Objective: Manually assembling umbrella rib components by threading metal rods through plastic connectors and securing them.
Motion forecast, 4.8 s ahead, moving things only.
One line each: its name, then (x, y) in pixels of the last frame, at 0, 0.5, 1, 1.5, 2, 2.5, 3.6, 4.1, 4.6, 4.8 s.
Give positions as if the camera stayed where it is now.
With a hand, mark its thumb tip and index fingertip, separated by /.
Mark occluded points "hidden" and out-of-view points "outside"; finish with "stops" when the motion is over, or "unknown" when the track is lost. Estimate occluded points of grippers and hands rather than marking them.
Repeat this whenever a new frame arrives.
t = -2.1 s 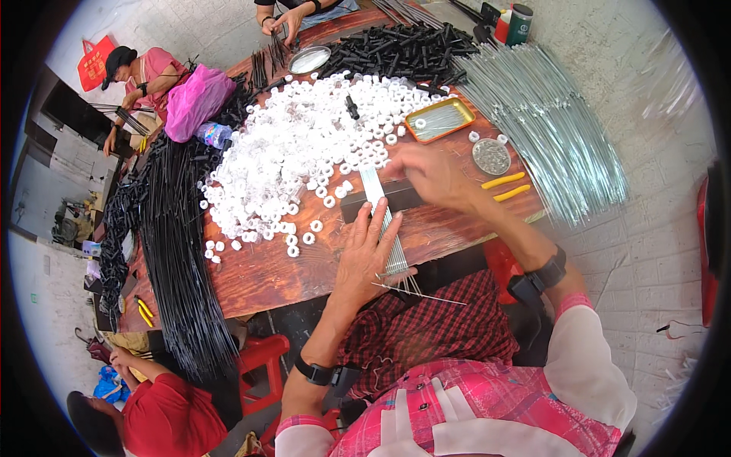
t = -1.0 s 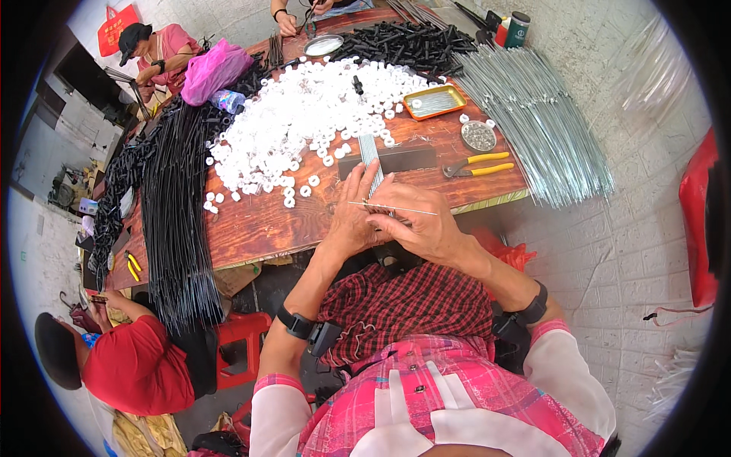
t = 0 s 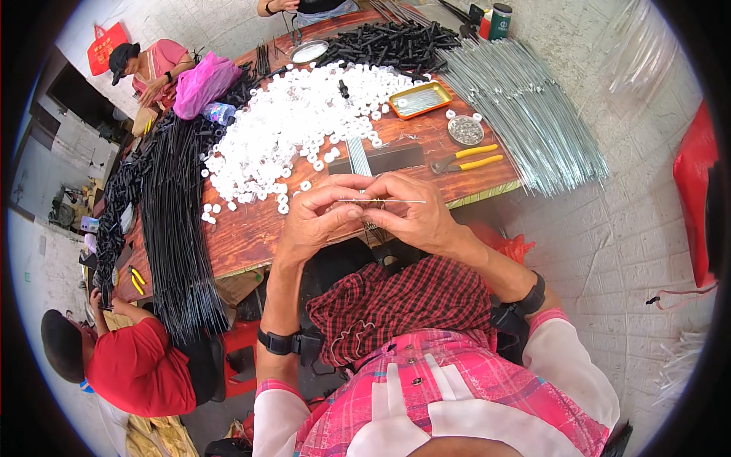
bundle of silver umbrella ribs: (362, 173) (360, 171) (361, 170) (363, 185) stops
thin metal threading wire: (383, 201) (374, 202) (377, 195) (394, 181) (390, 180) (382, 179) (374, 183) (369, 185) (375, 181) (366, 180)
left hand: (356, 212)/(366, 199) (358, 211)/(365, 201) (358, 207)/(361, 200) (352, 202)/(351, 192) (355, 204)/(351, 191) (348, 201)/(348, 178) (342, 200)/(342, 187) (345, 203)/(345, 187) (354, 207)/(347, 197) (354, 205)/(347, 198)
right hand: (365, 215)/(368, 196) (363, 214)/(369, 186) (363, 210)/(367, 193) (372, 196)/(368, 184) (371, 193)/(360, 179) (368, 190)/(359, 178) (365, 194)/(354, 180) stops

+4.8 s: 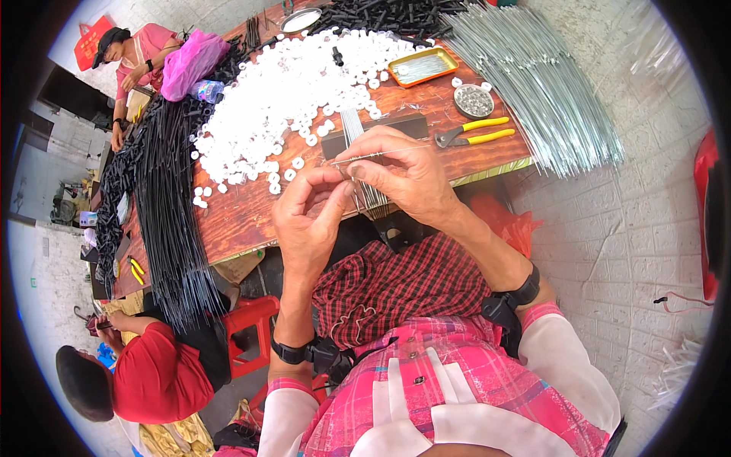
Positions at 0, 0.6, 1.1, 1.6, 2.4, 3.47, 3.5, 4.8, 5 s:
thin metal threading wire: (361, 158) (361, 160) (365, 154) (375, 151) (377, 146) (376, 148) (377, 148) (377, 157) (376, 169)
left hand: (348, 187)/(340, 178) (342, 188)/(335, 178) (342, 188)/(336, 175) (346, 185)/(342, 179) (342, 182)/(340, 174) (342, 181)/(347, 162) (342, 181)/(347, 162) (382, 204)/(381, 188) (384, 210)/(386, 188)
right hand: (356, 172)/(343, 157) (359, 173)/(346, 162) (353, 169)/(339, 156) (355, 169)/(341, 155) (353, 160)/(339, 149) (355, 164)/(343, 151) (355, 164)/(343, 151) (356, 182)/(347, 174) (362, 198)/(354, 187)

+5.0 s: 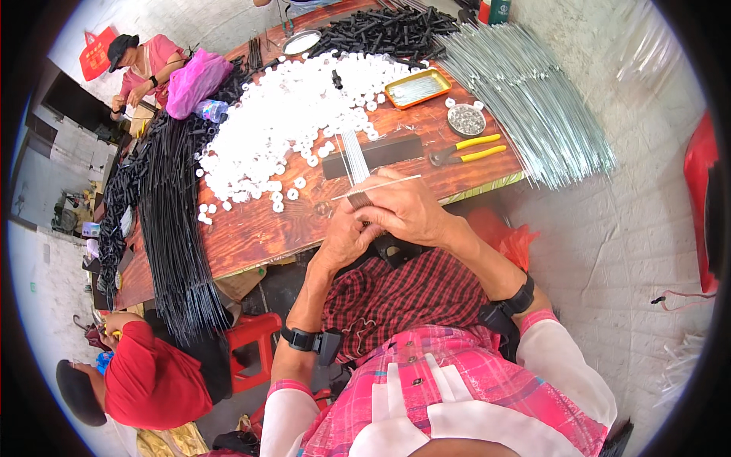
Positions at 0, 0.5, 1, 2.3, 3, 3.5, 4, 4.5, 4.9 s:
bundle of silver umbrella ribs: (360, 176) (359, 170) (360, 173) (361, 171) (365, 183) (363, 174) (369, 174) (370, 171) (370, 164)
thin metal threading wire: (375, 187) (379, 191) (373, 192) (374, 220) (393, 244) (413, 228) (433, 177) (434, 181) (435, 185)
left hand: (383, 227)/(385, 205) (391, 219)/(394, 185) (387, 218)/(381, 184) (386, 227)/(381, 188) (396, 230)/(377, 194) (392, 227)/(379, 193) (400, 224)/(392, 180) (402, 221)/(388, 182) (401, 215)/(389, 169)
right hand: (362, 215)/(355, 205) (363, 222)/(359, 206) (361, 223)/(354, 209) (379, 234)/(364, 217) (372, 125)/(369, 119) (377, 125)/(373, 117) (395, 233)/(381, 208) (380, 224)/(373, 215) (384, 225)/(374, 214)

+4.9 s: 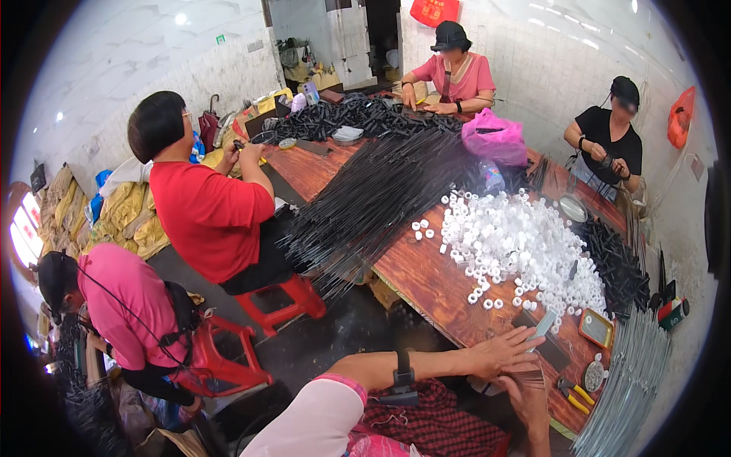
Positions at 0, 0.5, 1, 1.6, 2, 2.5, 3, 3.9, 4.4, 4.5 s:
thin metal threading wire: (542, 391) (540, 394) (503, 405) (470, 380) (472, 384) (476, 392) (476, 395) (531, 377) (539, 357) (537, 358)
right hand: (501, 381)/(507, 370) (539, 382)/(540, 371) (595, 376)/(595, 372) (593, 365)/(592, 362) (591, 328)/(589, 326) (596, 328)/(597, 325) (593, 331)/(592, 324) (513, 405)/(534, 370) (539, 380)/(540, 348) (532, 381)/(536, 350)

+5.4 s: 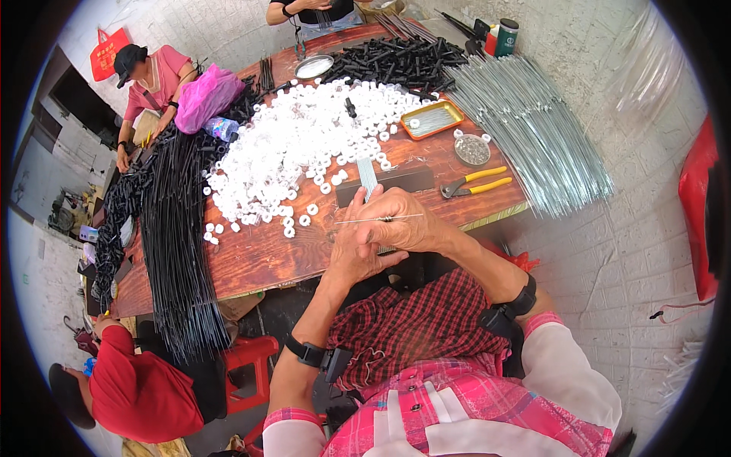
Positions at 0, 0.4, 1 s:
thin metal threading wire: (378, 218) (387, 223) (391, 228)
left hand: (400, 255)/(389, 204) (394, 244)/(392, 216) (389, 267)/(393, 213)
right hand: (357, 236)/(360, 249) (367, 251)/(365, 236) (385, 264)/(382, 247)

